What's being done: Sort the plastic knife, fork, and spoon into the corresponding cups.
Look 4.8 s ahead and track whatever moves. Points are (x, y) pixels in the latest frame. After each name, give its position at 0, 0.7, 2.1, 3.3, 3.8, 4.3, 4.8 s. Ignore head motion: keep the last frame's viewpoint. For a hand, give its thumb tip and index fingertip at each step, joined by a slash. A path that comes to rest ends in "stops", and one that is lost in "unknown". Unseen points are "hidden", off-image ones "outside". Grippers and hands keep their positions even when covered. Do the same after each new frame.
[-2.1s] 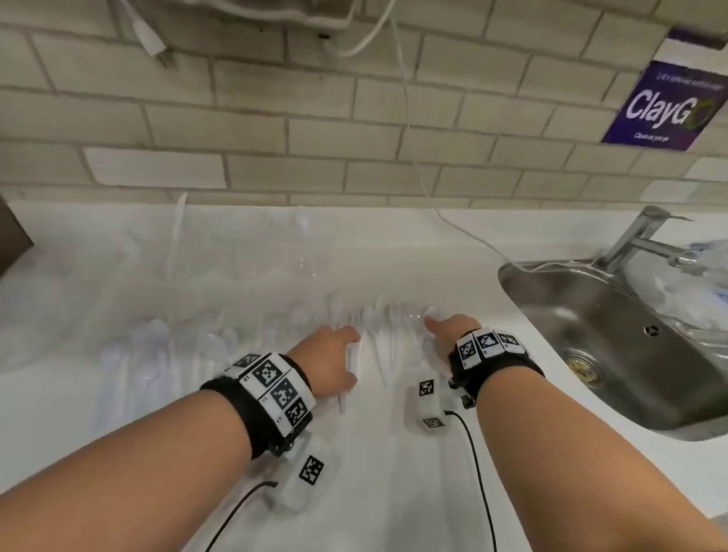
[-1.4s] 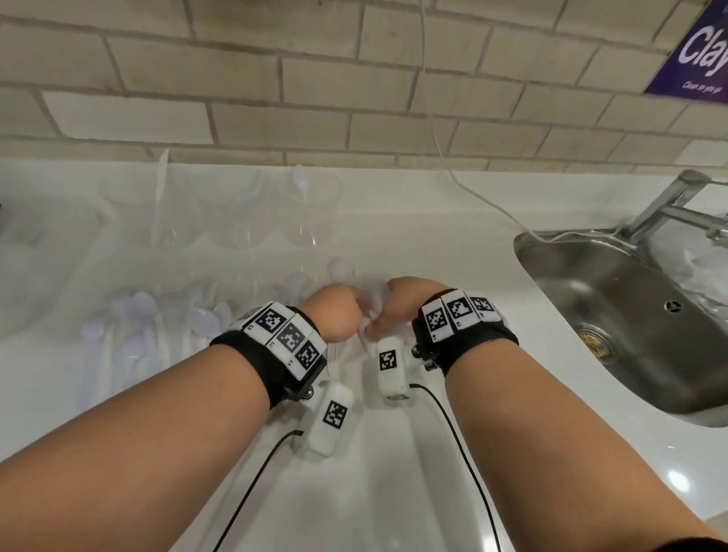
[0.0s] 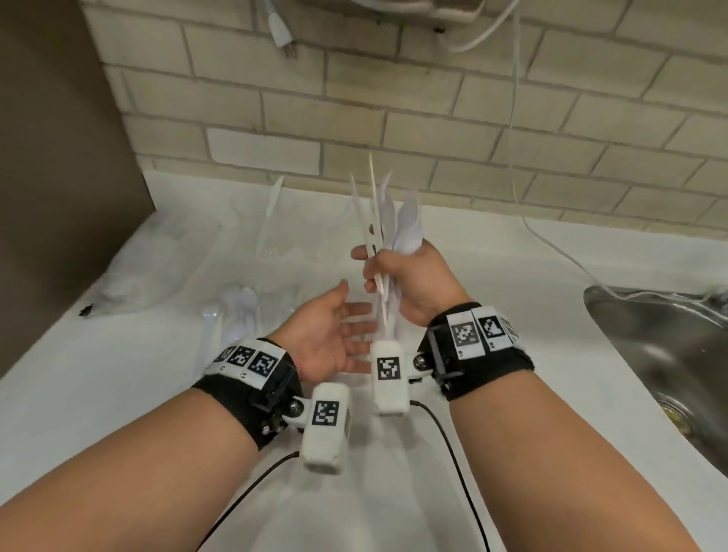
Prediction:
bunch of white plastic cutlery: (388, 250) (314, 252) (246, 228) (252, 225) (244, 225) (222, 238) (217, 239)
pair of white plastic knives: hidden hidden hidden (264, 203) (262, 193) (280, 140) (274, 162)
left hand: (350, 284)/(377, 313) (291, 283)/(317, 278) (258, 225)/(258, 236) (272, 243)/(254, 234) (270, 241)/(253, 239) (239, 239)/(243, 247) (234, 239)/(242, 241)
right hand: (368, 270)/(363, 251) (271, 276)/(278, 239) (280, 235)/(296, 234) (244, 190)/(246, 195) (259, 167)/(258, 177) (286, 123)/(282, 120) (254, 169)/(272, 164)

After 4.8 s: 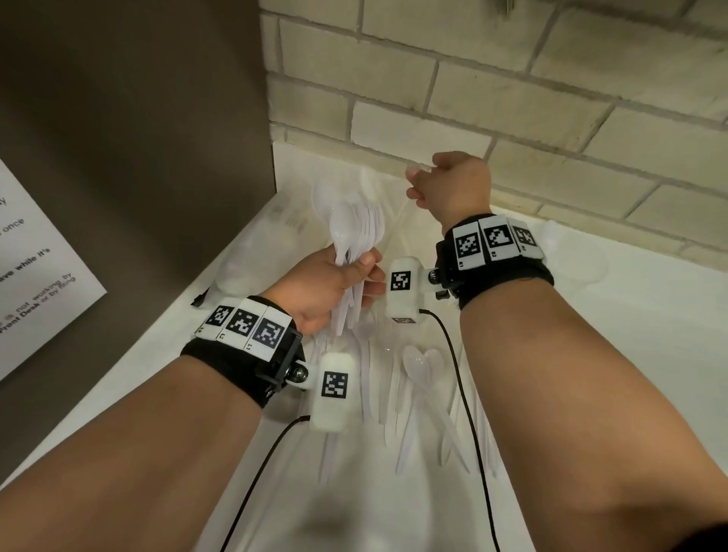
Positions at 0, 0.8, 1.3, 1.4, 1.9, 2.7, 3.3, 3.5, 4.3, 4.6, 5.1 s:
bunch of white plastic cutlery: (351, 253) (392, 267) (406, 276) (404, 273) (400, 272) (405, 274) (417, 273) (436, 267) (472, 274) (513, 297) (532, 305)
pair of white plastic knives: (445, 169) (421, 217) stops
bunch of white plastic forks: hidden (417, 277) (432, 267) (433, 256) (464, 239) (451, 241) (559, 189) (549, 169) hidden hidden hidden
left hand: (371, 256)/(380, 260) (411, 264)/(424, 264) (422, 270)/(431, 277) (411, 262)/(425, 271) (413, 252)/(423, 260) (417, 266)/(420, 274) (422, 261)/(434, 272) (443, 259)/(449, 273) (489, 267)/(472, 280) (522, 310)/(505, 313) (524, 315)/(501, 303)
right hand: (408, 165)/(427, 160) (437, 212)/(430, 222) (426, 236)/(421, 238) (443, 234)/(430, 228) (437, 221)/(441, 209) (426, 236)/(427, 227) (584, 157)/(585, 134) (559, 143)/(565, 120) (498, 177)/(498, 176) (483, 251)/(482, 212) (517, 254)/(518, 250)

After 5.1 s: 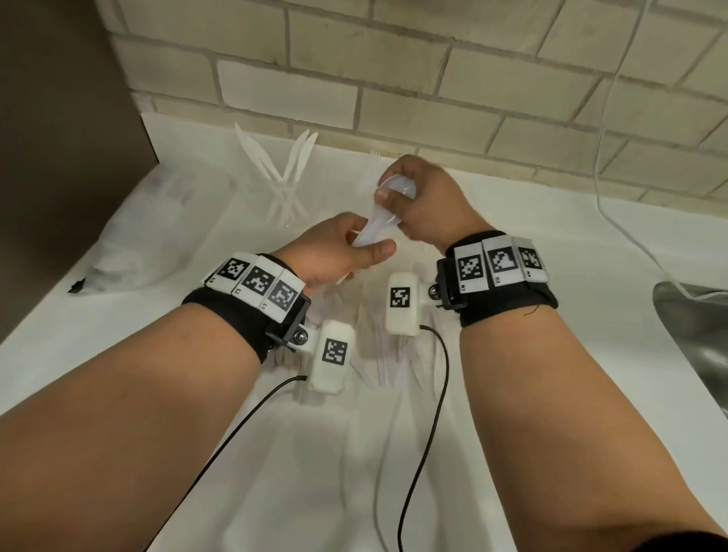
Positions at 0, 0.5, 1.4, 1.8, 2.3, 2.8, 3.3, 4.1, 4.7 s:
bunch of white plastic cutlery: (377, 222) (464, 160) (440, 195) stops
bunch of white plastic cutlery: (384, 345) (384, 345) (389, 331) (384, 324) (378, 298) (376, 294) (400, 236) (374, 201) (374, 214)
left hand: (393, 241)/(379, 237) (355, 346)/(352, 319) (358, 347)/(361, 308) (348, 321)/(369, 308) (369, 315)/(375, 311) (354, 317)/(384, 314) (350, 258)/(359, 274) (343, 248)/(367, 239) (363, 216)/(363, 230)
right hand: (381, 189)/(383, 185) (493, 121)/(490, 111) (431, 284)/(457, 300) (378, 308)/(415, 324) (372, 342)/(382, 324) (375, 318)/(377, 300) (382, 245)/(382, 235) (331, 227)/(339, 210) (338, 241)/(343, 240)

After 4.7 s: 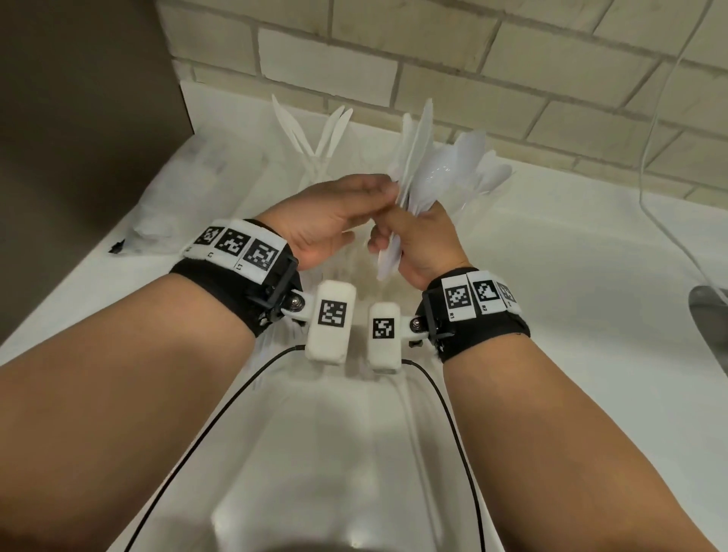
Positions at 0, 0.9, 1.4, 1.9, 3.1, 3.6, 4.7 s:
bunch of white plastic cutlery: (412, 191) (303, 158) (315, 198) (312, 201) (267, 201) (289, 209) (320, 214)
few white plastic knives: hidden hidden (324, 157) (334, 215) (325, 119) (335, 141) (335, 141)
left hand: (401, 192)/(399, 207) (332, 153)/(334, 172) (367, 215)/(342, 213) (345, 179)/(355, 204) (276, 176)/(286, 200) (298, 180)/(311, 202) (343, 205)/(342, 212)
right hand: (371, 217)/(377, 216) (331, 206)/(350, 201) (318, 167)/(339, 162) (337, 170)/(331, 170) (320, 106)/(328, 99) (362, 110)/(344, 64) (333, 154)/(338, 182)

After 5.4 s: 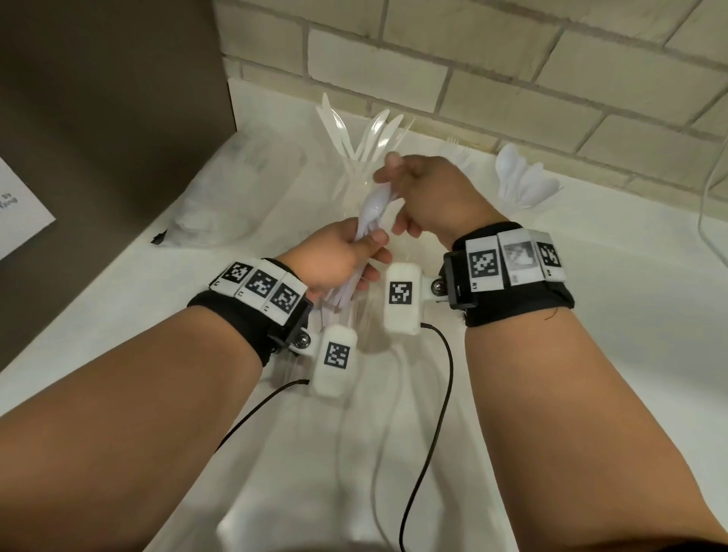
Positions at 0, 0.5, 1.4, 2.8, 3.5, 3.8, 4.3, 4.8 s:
bunch of white plastic cutlery: (364, 237) (355, 240) (341, 234) (378, 242) (537, 161) (554, 159) (536, 178) (518, 197)
few white plastic forks: hidden (378, 226) (428, 206) (447, 178) stops
bunch of white plastic cutlery: (331, 298) (331, 298) (331, 298) (331, 298) (331, 298) (332, 298) (347, 294) (334, 294)
left hand: (383, 229)/(385, 241) (363, 218)/(381, 233) (353, 215)/(364, 224) (388, 243)/(410, 256) (309, 210)/(292, 213) (308, 355)/(298, 249) (331, 324)/(320, 238) (303, 277)/(318, 255)
right hand: (383, 159)/(378, 184) (382, 184)/(394, 177) (443, 165)/(435, 157) (390, 213)/(378, 178) (612, 132)/(582, 112) (612, 124)/(596, 105) (510, 167)/(507, 145) (319, 273)/(363, 289)

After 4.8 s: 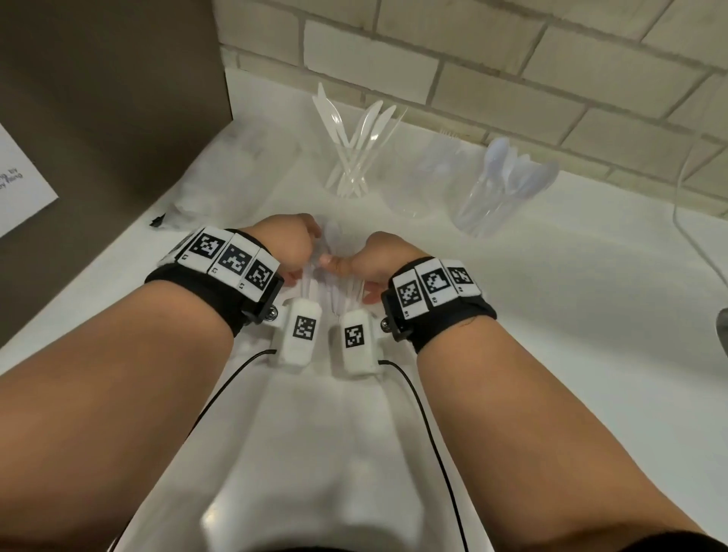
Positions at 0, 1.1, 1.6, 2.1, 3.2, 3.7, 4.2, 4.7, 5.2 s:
bunch of white plastic cutlery: (330, 273) (315, 250) (315, 247) (331, 242) (334, 240) (389, 166) (363, 158) stops
left hand: (299, 260)/(314, 240) (310, 249)/(326, 258) (306, 267)/(328, 259) (281, 250)/(287, 223) (303, 190)/(314, 189) (283, 180)/(314, 203) (326, 205)/(356, 223) (321, 184)/(359, 231) (316, 191)/(353, 243)
right hand: (315, 254)/(357, 272) (321, 263)/(348, 240) (327, 258)/(346, 238) (349, 254)/(360, 229) (326, 260)/(337, 236) (346, 168)/(366, 158) (317, 182)/(326, 175) (319, 154)/(325, 169) (320, 163)/(327, 162)

